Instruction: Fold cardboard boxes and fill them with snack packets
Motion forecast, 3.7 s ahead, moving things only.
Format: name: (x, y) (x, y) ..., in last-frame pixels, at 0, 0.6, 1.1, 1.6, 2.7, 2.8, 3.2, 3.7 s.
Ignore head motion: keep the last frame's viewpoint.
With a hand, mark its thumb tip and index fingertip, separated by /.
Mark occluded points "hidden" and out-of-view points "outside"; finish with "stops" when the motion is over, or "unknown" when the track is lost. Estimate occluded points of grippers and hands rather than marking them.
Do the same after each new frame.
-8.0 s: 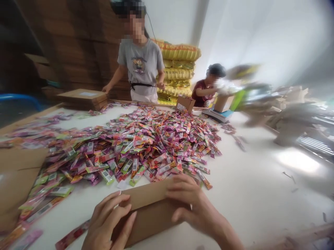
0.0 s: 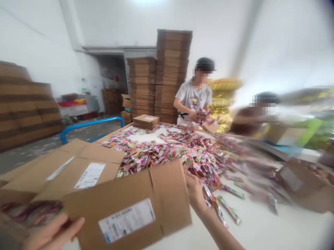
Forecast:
brown cardboard box: (129, 208) (171, 219) (214, 230) (192, 209) (192, 220) (192, 220) (196, 224) (199, 222)

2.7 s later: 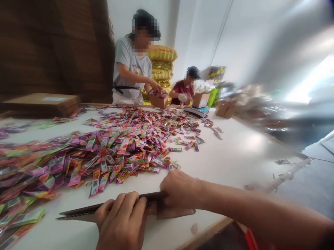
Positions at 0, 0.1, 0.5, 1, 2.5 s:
brown cardboard box: (128, 207) (128, 207) (133, 208) (135, 205) (125, 223)
right hand: (164, 201)/(168, 196) (163, 200)/(167, 194) (150, 186)/(160, 166) (188, 176)/(175, 170) (146, 197)/(144, 178)

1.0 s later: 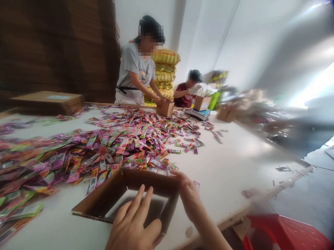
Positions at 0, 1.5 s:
brown cardboard box: (130, 203) (119, 220)
right hand: (184, 177)/(172, 171) (141, 196)/(141, 177)

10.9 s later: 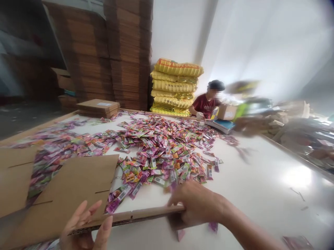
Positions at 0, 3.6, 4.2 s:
brown cardboard box: (128, 219) hidden (141, 209)
right hand: (185, 211)/(174, 210) outside/(163, 231) (164, 196)/(164, 182)

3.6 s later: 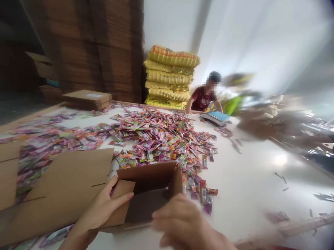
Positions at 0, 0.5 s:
right hand: (170, 236)/(163, 217) (162, 186)/(162, 173)

